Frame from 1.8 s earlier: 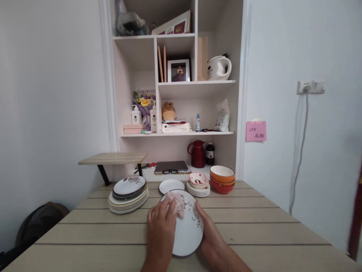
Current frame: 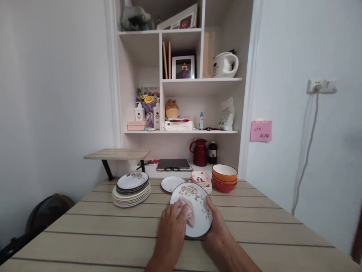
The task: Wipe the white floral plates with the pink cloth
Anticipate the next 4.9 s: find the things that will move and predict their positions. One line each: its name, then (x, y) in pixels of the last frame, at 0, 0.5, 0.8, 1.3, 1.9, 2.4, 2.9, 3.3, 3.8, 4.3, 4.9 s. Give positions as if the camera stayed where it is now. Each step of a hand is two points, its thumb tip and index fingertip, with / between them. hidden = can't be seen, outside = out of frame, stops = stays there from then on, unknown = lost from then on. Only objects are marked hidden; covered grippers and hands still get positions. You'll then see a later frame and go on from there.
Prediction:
white floral plate with dark rim: (191, 211) (183, 220) (184, 217) (183, 216) (181, 214) (183, 211) (184, 215) (179, 216) (184, 216) (181, 220) (180, 224)
pink cloth: (187, 211) (180, 204) (180, 205) (182, 205) (184, 207) (193, 215) (179, 203) (184, 208) (178, 206) (174, 202) (178, 204)
left hand: (181, 220)/(189, 207) (174, 214)/(181, 201) (176, 213)/(182, 201) (174, 212)/(182, 202) (177, 212)/(188, 205) (184, 217)/(192, 211) (171, 208)/(178, 200) (177, 211)/(184, 204) (172, 213)/(178, 207) (169, 208)/(175, 201) (172, 209)/(179, 201)
right hand: (204, 197)/(190, 199) (193, 203)/(182, 205) (194, 202)/(182, 204) (192, 201)/(179, 204) (192, 200)/(180, 202) (194, 199)/(181, 205) (193, 199)/(179, 205) (191, 199)/(178, 205) (196, 199)/(183, 202) (191, 202)/(179, 207) (190, 204)/(180, 207)

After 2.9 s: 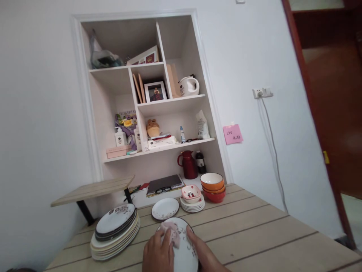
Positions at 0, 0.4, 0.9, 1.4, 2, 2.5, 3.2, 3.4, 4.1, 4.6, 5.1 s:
white floral plate with dark rim: (177, 249) (172, 252) (178, 250) (174, 257) (174, 263) (176, 253) (177, 249) (177, 255) (176, 252) (181, 242) (179, 249)
pink cloth: (171, 233) (177, 238) (172, 238) (165, 234) (170, 236) (180, 240) (195, 254) (178, 238) (187, 248) (185, 248) (171, 238)
left hand: (164, 243)/(170, 230) (170, 245)/(177, 233) (166, 249)/(172, 239) (161, 244)/(167, 232) (165, 245)/(171, 231) (176, 253)/(181, 237) (189, 263)/(198, 247) (171, 247)/(177, 231) (181, 259)/(188, 240) (180, 259)/(186, 246) (166, 249)/(171, 233)
right hand: (184, 224)/(170, 237) (182, 226)/(170, 237) (187, 224)/(174, 232) (183, 228)/(170, 240) (182, 232)/(173, 239) (186, 228)/(177, 235) (190, 220)/(177, 235) (187, 224)/(174, 234) (188, 222)/(175, 234) (191, 219)/(178, 229) (189, 222)/(177, 230)

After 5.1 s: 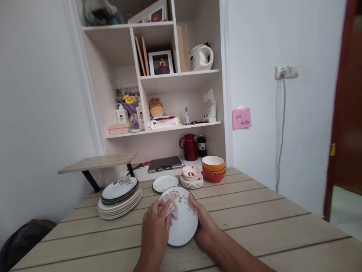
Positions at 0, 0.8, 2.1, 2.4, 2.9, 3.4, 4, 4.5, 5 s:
white floral plate with dark rim: (178, 216) (180, 213) (178, 219) (179, 215) (179, 214) (180, 211) (177, 218) (174, 221) (180, 208)
pink cloth: (170, 207) (178, 209) (176, 207) (176, 208) (177, 212) (179, 210) (178, 210) (184, 213) (188, 217)
left hand: (165, 215)/(170, 203) (173, 221)/(180, 208) (168, 213)/(180, 201) (165, 217)/(177, 203) (174, 224)/(178, 203) (179, 223)/(182, 209) (173, 217)/(176, 203) (178, 220)/(180, 205) (180, 224)/(185, 212)

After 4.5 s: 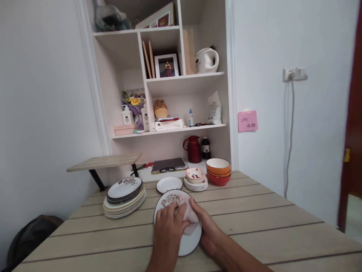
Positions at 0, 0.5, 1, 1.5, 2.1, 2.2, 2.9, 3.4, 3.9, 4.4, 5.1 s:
white floral plate with dark rim: (178, 222) (184, 210) (182, 215) (180, 224) (179, 221) (178, 228) (181, 219) (184, 216) (180, 221) (186, 212) (182, 217)
pink cloth: (188, 215) (192, 219) (174, 210) (177, 208) (188, 215) (181, 210) (189, 217) (174, 213) (185, 214) (192, 225) (175, 214)
left hand: (183, 222)/(185, 206) (185, 226)/(189, 214) (168, 214)/(170, 206) (170, 212)/(173, 203) (178, 219)/(183, 208) (174, 214)/(177, 204) (181, 222)/(184, 212) (167, 215)/(166, 211) (177, 219)/(178, 205) (184, 227)/(189, 219) (168, 217)/(172, 207)
right hand: (190, 199)/(176, 206) (198, 193)/(183, 199) (195, 195)/(180, 200) (189, 199)/(175, 206) (191, 198)/(177, 204) (188, 200)/(174, 207) (193, 197)/(178, 203) (195, 196)/(182, 202) (191, 199)/(178, 206) (198, 193)/(185, 199) (195, 196)/(181, 203)

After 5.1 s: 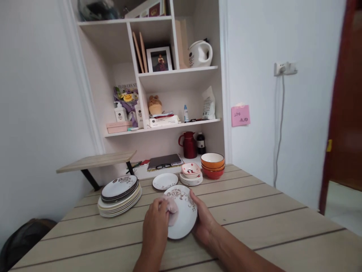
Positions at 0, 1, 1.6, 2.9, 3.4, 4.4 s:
white floral plate with dark rim: (178, 212) (177, 213) (179, 214) (181, 208) (176, 220) (176, 217)
pink cloth: (171, 209) (188, 215) (172, 205) (183, 210) (169, 202) (171, 212)
left hand: (164, 213)/(168, 203) (176, 220)/(184, 209) (165, 212)/(171, 205) (177, 217)/(181, 208) (163, 210)/(166, 198) (165, 215)/(169, 206)
right hand: (190, 191)/(177, 198) (189, 192)/(176, 199) (189, 192)/(176, 199) (193, 188)/(178, 195) (185, 195)/(172, 202) (182, 198)/(174, 204)

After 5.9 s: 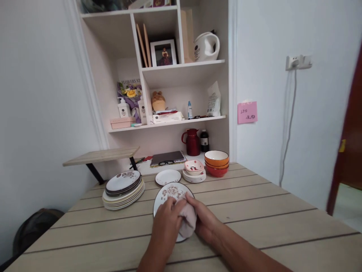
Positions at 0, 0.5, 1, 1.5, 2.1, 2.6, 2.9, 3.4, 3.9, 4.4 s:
white floral plate with dark rim: (174, 212) (178, 208) (176, 213) (177, 210) (178, 210) (177, 214) (179, 208) (179, 208) (176, 210) (180, 208)
pink cloth: (188, 219) (185, 211) (165, 207) (186, 215) (174, 210) (162, 205) (180, 211) (187, 218) (189, 221) (171, 208)
left hand: (175, 216)/(185, 202) (175, 215)/(183, 208) (158, 209)/(160, 197) (176, 216)/(184, 202) (167, 213)/(171, 203) (155, 207)/(157, 197) (170, 218)/(180, 204) (179, 217)/(178, 190) (177, 221)/(186, 210) (162, 211)/(167, 202)
right hand: (185, 194)/(176, 201) (186, 195)/(180, 199) (182, 199)/(176, 201) (184, 198)/(178, 201) (184, 198)/(179, 201) (183, 201)/(178, 202) (186, 197)/(181, 199) (186, 197)/(179, 199) (186, 193)/(177, 199) (188, 193)/(179, 197)

